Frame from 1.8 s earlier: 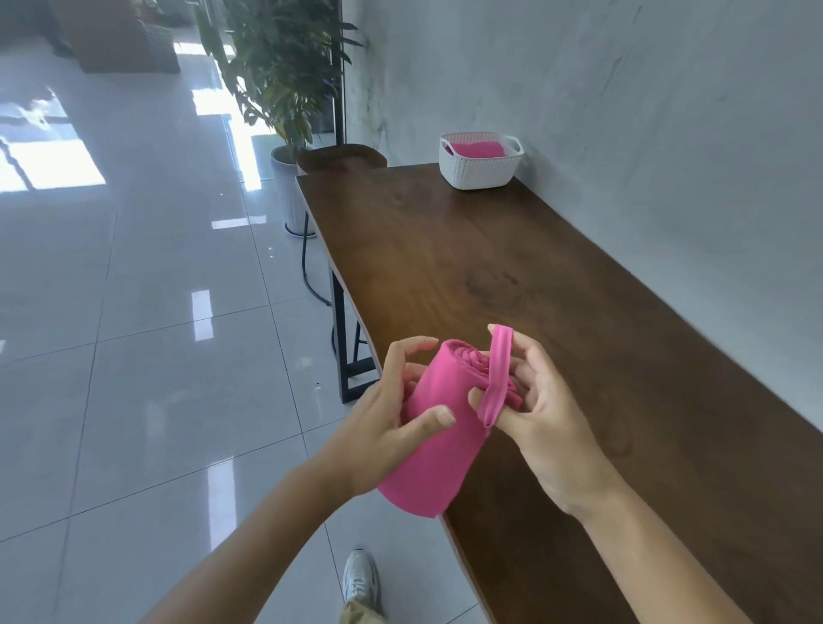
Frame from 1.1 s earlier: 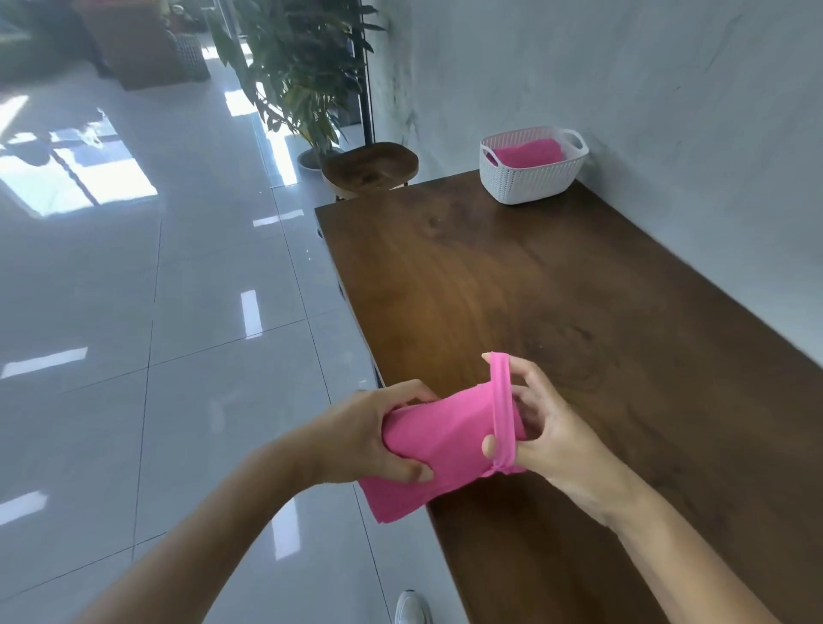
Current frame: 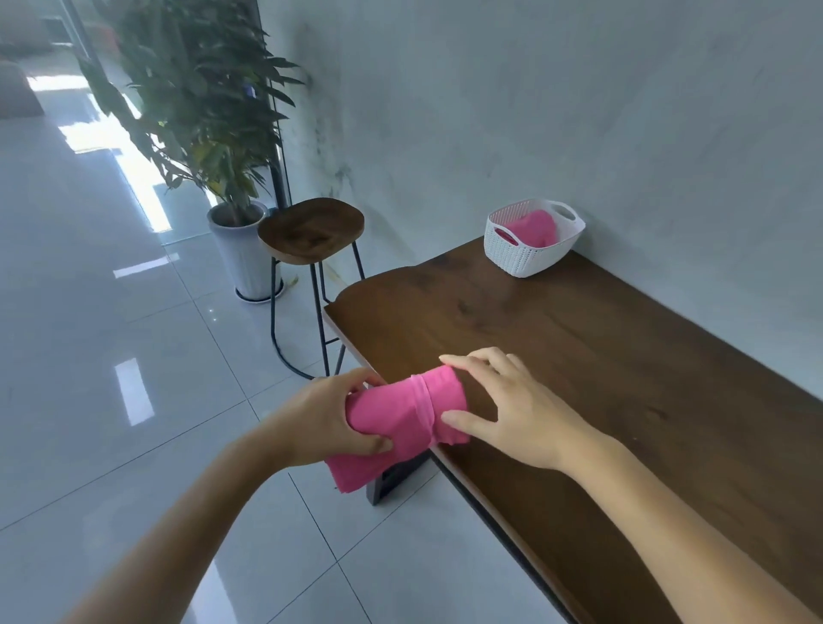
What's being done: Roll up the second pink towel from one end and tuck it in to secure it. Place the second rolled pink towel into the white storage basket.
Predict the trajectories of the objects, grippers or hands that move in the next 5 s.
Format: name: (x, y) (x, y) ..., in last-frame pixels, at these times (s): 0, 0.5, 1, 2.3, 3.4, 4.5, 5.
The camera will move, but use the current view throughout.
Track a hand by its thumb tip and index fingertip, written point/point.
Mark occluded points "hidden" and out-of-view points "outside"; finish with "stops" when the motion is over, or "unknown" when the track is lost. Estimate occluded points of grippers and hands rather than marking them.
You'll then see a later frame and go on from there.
rolled pink towel: (396, 422) (400, 319) (502, 226) (548, 195) (547, 211) hidden hidden
left hand: (393, 445)/(388, 390) (402, 343)/(388, 306) (504, 247)/(475, 223) (543, 214)/(538, 207) (553, 475)/(562, 470) outside outside
right hand: (446, 411)/(444, 353) (530, 359)/(540, 344) (543, 351)/(551, 347) (544, 343)/(555, 339) (611, 579)/(629, 588) outside unknown

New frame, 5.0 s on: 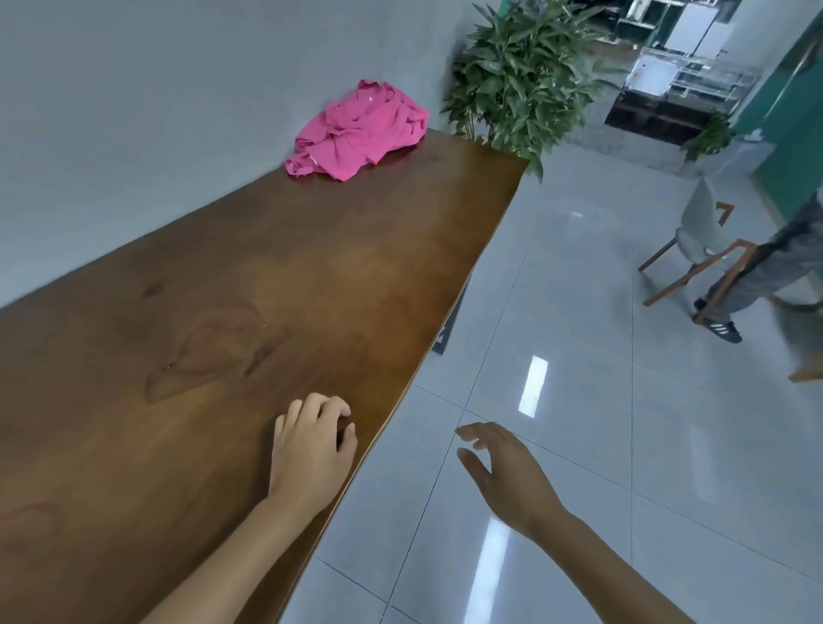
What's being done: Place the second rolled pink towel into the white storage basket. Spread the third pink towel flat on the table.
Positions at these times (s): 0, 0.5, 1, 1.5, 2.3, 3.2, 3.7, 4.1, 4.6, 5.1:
large pink towel with loop: (364, 125) (364, 125) (364, 125) (364, 125) (362, 126) (376, 114) (422, 149) (425, 159) (423, 164) (421, 176)
left hand: (349, 428)/(346, 420) (397, 335)/(397, 330) (386, 268)/(373, 258) (351, 215)/(324, 211) (351, 213)/(325, 212) (348, 211)/(323, 212) (346, 217)/(323, 214) (423, 214)/(418, 203) (444, 210)/(438, 209) (451, 237)/(449, 239)
right hand: (460, 446)/(456, 433) (506, 343)/(498, 335) (503, 268)/(494, 264) (457, 193)/(449, 192) (365, 108)/(359, 97) (394, 132)/(396, 134) (428, 197)/(431, 200) (438, 208)/(435, 207) (469, 207)/(450, 199) (465, 216)/(452, 217)

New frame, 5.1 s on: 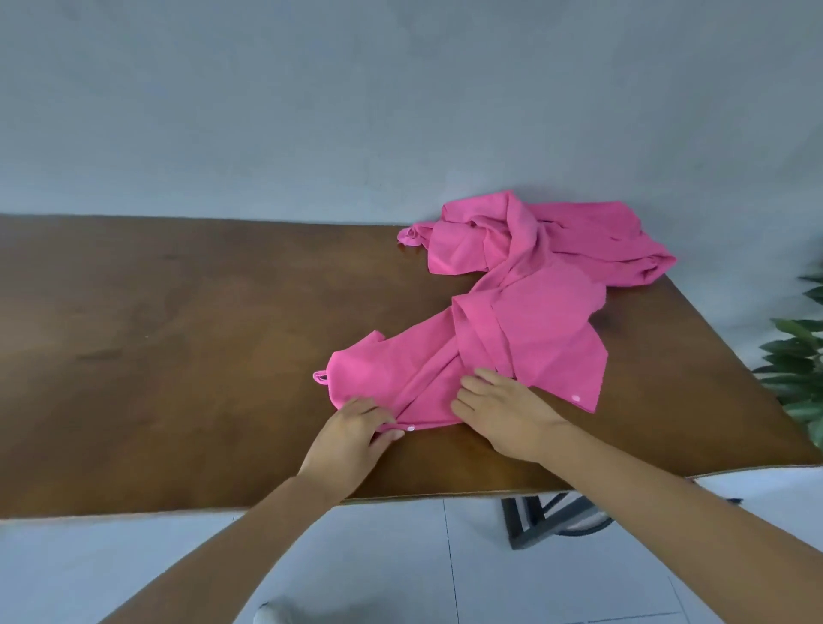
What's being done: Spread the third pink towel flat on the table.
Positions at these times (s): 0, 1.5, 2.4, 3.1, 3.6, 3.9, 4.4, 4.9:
large pink towel with loop: (495, 328) (143, 551) outside hidden hidden hidden outside outside
left hand: (399, 433)/(395, 431) (39, 520)/(15, 531) outside unknown
right hand: (492, 428)/(468, 411) (495, 580)/(480, 567) outside outside outside outside outside (106, 528)/(123, 566)

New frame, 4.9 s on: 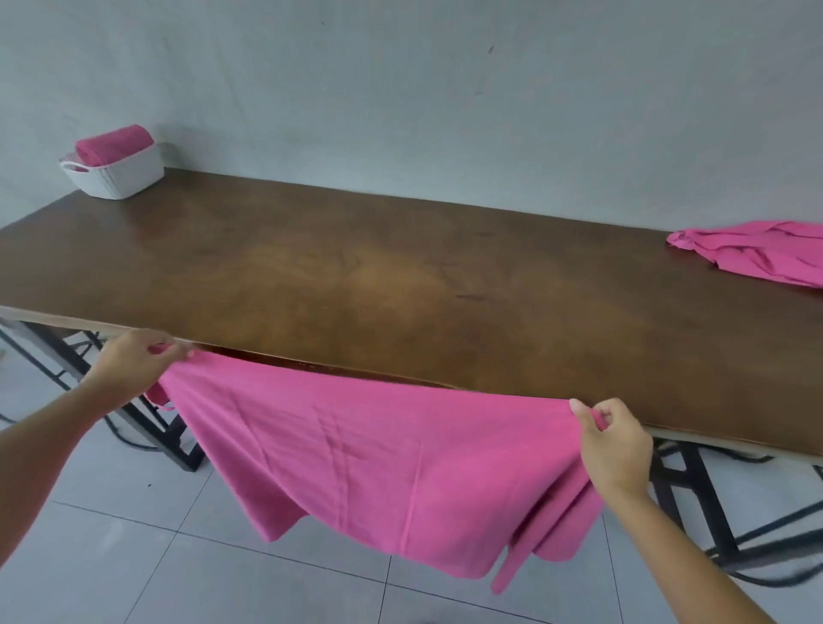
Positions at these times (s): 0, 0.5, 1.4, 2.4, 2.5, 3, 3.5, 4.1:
large pink towel with loop: (386, 457) (363, 377) (306, 339) (339, 287) (343, 281) (356, 261) (357, 263) (333, 274)
left hand: (191, 350)/(183, 366) (200, 301)/(169, 310) (209, 252)/(185, 252) (266, 194)/(247, 198) (272, 189)/(253, 193) (288, 178)/(260, 172) (279, 181)/(263, 181) (253, 221)/(245, 221)
right hand: (579, 402)/(595, 430) (534, 341)/(541, 358) (465, 296)/(467, 308) (470, 226)/(474, 233) (470, 220)/(474, 227) (474, 203)/(480, 209) (470, 204)/(481, 202) (392, 216)/(398, 216)

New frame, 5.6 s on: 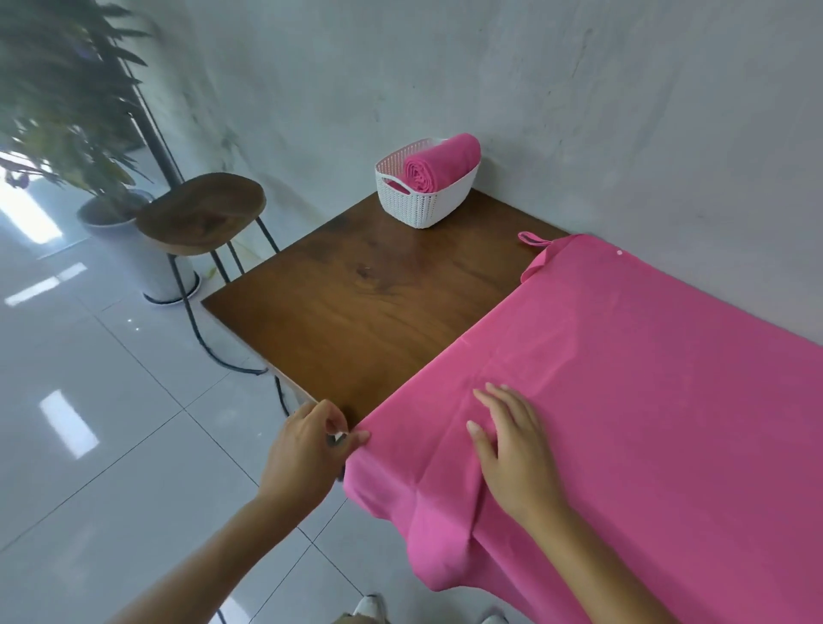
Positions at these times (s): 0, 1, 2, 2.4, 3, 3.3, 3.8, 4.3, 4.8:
large pink towel with loop: (630, 450) (601, 420) (606, 439) (601, 448) (599, 447) (600, 444) (608, 441) (638, 473) (669, 489)
left hand: (370, 431)/(345, 433) (374, 466)/(365, 464) (372, 439)/(362, 437) (372, 450)/(348, 434) (372, 450)/(356, 442) (339, 419)/(329, 424) (357, 405)/(361, 393) (375, 409)/(373, 357) (379, 398)/(362, 371)
right hand: (476, 420)/(476, 396) (422, 411)/(407, 419) (373, 408)/(364, 425) (378, 431)/(375, 434) (407, 384)/(419, 380) (391, 332)/(399, 332) (482, 375)/(476, 367) (518, 448)/(538, 403) (527, 446)/(539, 409)

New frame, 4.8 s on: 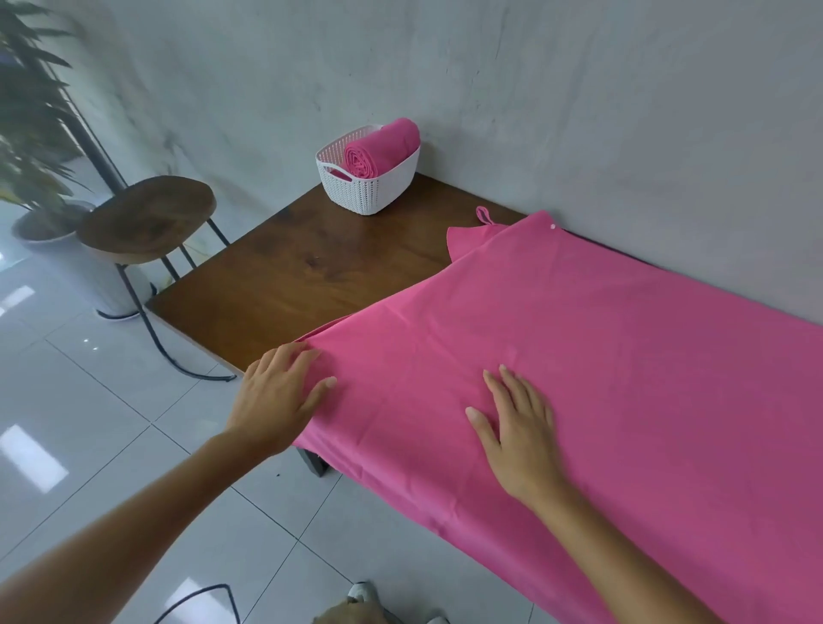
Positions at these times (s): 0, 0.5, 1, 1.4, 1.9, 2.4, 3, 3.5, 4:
large pink towel with loop: (604, 431) (609, 404) (561, 371) (553, 363) (568, 370) (568, 381) stops
left hand: (331, 377)/(316, 356) (387, 325)/(372, 297) (380, 345)/(383, 319) (374, 304)/(362, 282) (458, 250)/(461, 239) (445, 219)/(440, 206) (489, 200)/(475, 195) (480, 212)/(478, 206) (483, 213)/(478, 196)
right hand: (475, 407)/(488, 373) (509, 352)/(518, 329) (477, 323)/(490, 299) (475, 323)/(488, 304) (494, 306)/(513, 291) (494, 308)/(513, 292) (494, 307)/(513, 291) stops

